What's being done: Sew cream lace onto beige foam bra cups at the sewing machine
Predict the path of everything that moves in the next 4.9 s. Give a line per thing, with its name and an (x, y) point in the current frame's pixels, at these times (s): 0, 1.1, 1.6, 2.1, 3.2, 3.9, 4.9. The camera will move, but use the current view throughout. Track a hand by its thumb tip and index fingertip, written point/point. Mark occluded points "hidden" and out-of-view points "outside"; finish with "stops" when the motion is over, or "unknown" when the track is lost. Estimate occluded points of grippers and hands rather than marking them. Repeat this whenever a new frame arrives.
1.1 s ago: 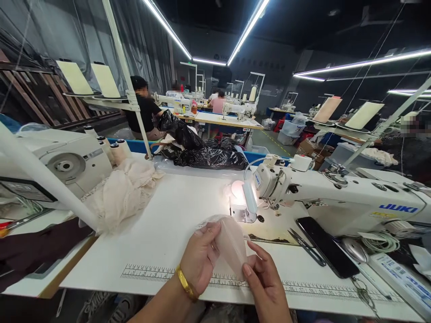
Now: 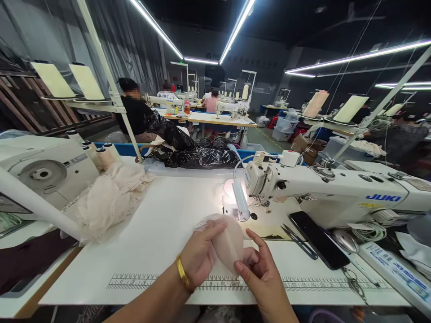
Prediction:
foam bra cup with cream lace: (226, 242) (248, 233) (248, 234) (245, 227) (238, 222) (241, 221) (239, 217)
left hand: (232, 219)/(235, 225) (234, 233)/(244, 244) (234, 232)/(244, 244) (228, 228)/(236, 235) (231, 219)/(237, 225) (230, 220)/(236, 225) (233, 218)/(239, 222)
right hand: (246, 257)/(253, 230) (258, 216)/(250, 221) (258, 216)/(252, 221) unknown

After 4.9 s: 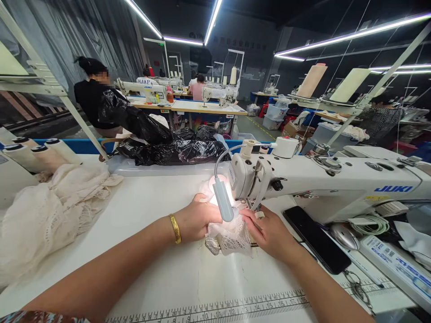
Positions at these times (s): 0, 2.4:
foam bra cup with cream lace: (226, 224) (221, 217)
right hand: (253, 217)/(245, 217) (244, 234)/(229, 236)

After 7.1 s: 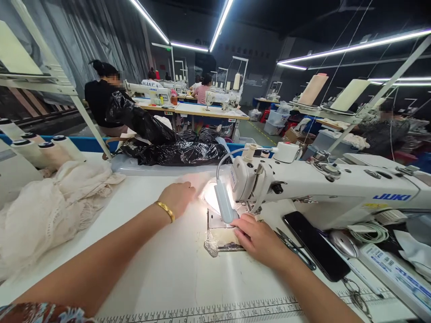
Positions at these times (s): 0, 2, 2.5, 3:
foam bra cup with cream lace: (210, 196) outside hidden hidden
black plastic bag: (192, 152) (192, 152) (192, 152) (191, 175)
left hand: (196, 196)/(194, 202) outside (158, 161)/(158, 154) (172, 194)/(170, 193)

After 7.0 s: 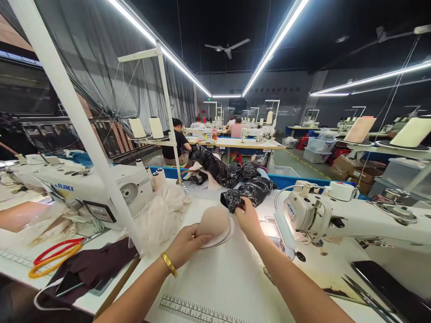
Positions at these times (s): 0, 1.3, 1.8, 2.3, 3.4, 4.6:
stack of beige foam cups: (214, 226) (223, 254) stops
left hand: (216, 234)/(218, 236) (240, 213)/(245, 207) (240, 212)/(245, 213) (212, 231)/(223, 232) (243, 211)/(241, 210) (208, 223)/(215, 227)
right hand: (243, 205)/(244, 194) (249, 204)/(251, 197) (245, 207)/(245, 201) (249, 207)/(250, 201) (246, 206)/(247, 201) (239, 221)/(229, 215)

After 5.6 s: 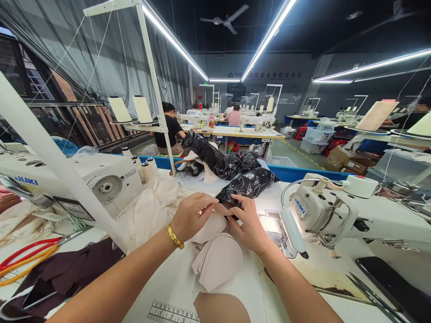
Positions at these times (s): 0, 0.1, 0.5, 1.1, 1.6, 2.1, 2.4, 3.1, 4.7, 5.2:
small bunch of beige foam cups: (209, 228) (209, 228) (208, 227) (207, 219) stops
single beige foam cup: hidden hidden hidden (234, 234) (300, 302) (319, 283) (315, 284) (333, 307) (328, 268) (344, 231)
left hand: (216, 202)/(222, 200) (216, 214)/(220, 201) (201, 244)/(206, 239) (206, 244)/(219, 240) (277, 296)/(286, 287) (276, 308)/(283, 281) (291, 304)/(297, 274) outside/(317, 315) unknown
right hand: (237, 215)/(232, 214) (239, 212)/(236, 213) (241, 212)/(234, 215) (243, 220)/(239, 209) (312, 298)/(298, 275) (341, 287)/(332, 276) (335, 282)/(329, 280) (352, 318)/outside (364, 268)/(350, 260) (355, 229)/(355, 221)

